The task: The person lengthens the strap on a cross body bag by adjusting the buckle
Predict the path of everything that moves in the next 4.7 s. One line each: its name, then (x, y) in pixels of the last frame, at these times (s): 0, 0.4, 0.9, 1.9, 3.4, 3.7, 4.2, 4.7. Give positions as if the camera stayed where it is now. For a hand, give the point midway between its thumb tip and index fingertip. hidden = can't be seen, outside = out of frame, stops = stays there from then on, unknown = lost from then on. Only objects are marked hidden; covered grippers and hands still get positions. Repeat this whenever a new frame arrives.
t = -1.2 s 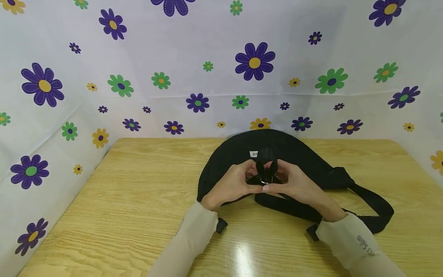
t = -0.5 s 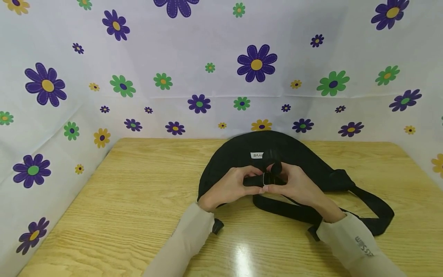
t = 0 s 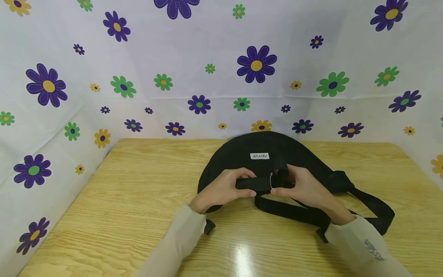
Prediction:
left hand: (256, 184) (246, 188) (232, 193) (238, 183) (271, 181) (274, 182) (270, 178) (269, 175)
right hand: (272, 181) (280, 188) (283, 193) (272, 187) (278, 179) (278, 180) (283, 184) (285, 183)

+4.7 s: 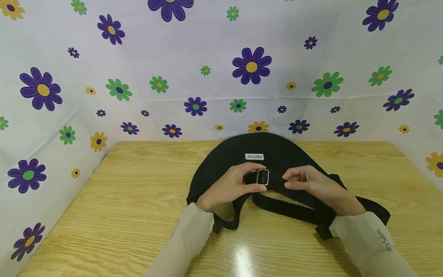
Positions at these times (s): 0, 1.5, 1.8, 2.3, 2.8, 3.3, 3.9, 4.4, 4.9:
left hand: (265, 176) (264, 171) (264, 171) (266, 172) (271, 178) (270, 178) (274, 187) (266, 182) (266, 178)
right hand: (282, 184) (280, 182) (281, 182) (278, 182) (276, 180) (277, 180) (275, 181) (276, 178) (270, 177)

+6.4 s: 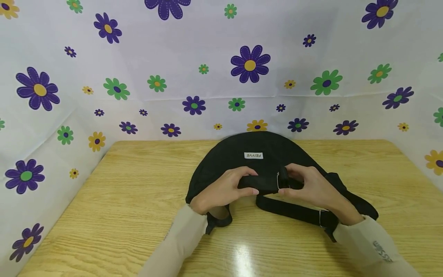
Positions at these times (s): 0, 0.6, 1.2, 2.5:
left hand: (259, 182) (248, 182) (234, 195) (203, 208)
right hand: (277, 183) (288, 185) (291, 190) (330, 199)

